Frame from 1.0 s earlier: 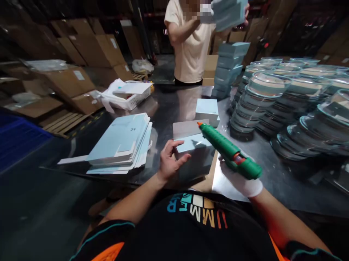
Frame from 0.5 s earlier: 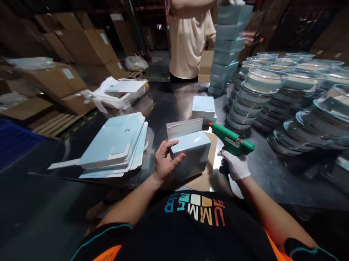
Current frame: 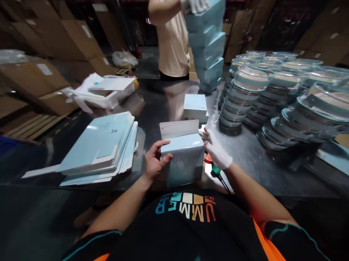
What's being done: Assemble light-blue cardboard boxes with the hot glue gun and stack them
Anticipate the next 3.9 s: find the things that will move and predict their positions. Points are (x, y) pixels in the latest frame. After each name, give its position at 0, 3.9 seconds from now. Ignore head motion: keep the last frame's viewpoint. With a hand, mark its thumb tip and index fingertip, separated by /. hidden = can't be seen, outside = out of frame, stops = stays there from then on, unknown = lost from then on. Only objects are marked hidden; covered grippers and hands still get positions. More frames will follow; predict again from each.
light-blue cardboard box: (183, 154) (180, 92)
right hand: (203, 140)/(200, 134) (194, 135)/(189, 127)

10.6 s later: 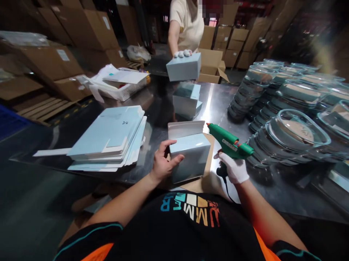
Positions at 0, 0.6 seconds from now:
green hot glue gun: (229, 142) (220, 172)
right hand: (216, 150)/(216, 154) (201, 144)/(201, 134)

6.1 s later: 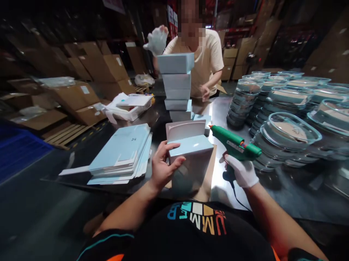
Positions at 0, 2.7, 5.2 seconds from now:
green hot glue gun: (234, 144) (221, 172) hidden
light-blue cardboard box: (190, 159) (202, 126) (202, 126)
light-blue cardboard box: hidden (265, 134) (174, 160)
left hand: (185, 156)/(179, 146) (224, 150)/(229, 158) (174, 160)/(170, 151)

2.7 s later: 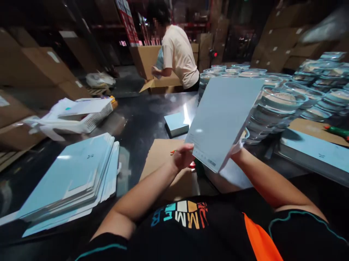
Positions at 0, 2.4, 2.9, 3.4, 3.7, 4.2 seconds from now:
green hot glue gun: (195, 166) hidden (183, 150) (195, 154) (192, 164) (192, 164)
light-blue cardboard box: (224, 122) (145, 168) (150, 162) (150, 166) (154, 164) (148, 166)
left hand: (194, 144)/(200, 150) (143, 167)/(138, 158) (155, 167)/(147, 158) (144, 165)/(140, 157) (147, 169)/(145, 158) (151, 179)/(152, 168)

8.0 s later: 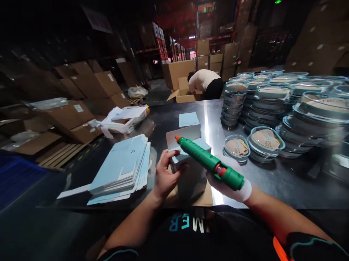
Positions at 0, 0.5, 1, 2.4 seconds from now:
green hot glue gun: hidden (216, 155) (217, 175) (217, 175)
light-blue cardboard box: (190, 165) (187, 168) (191, 167) (182, 160)
left hand: (186, 163)/(179, 153) (178, 162)/(170, 153) (185, 166)/(178, 157) (178, 178)/(166, 161)

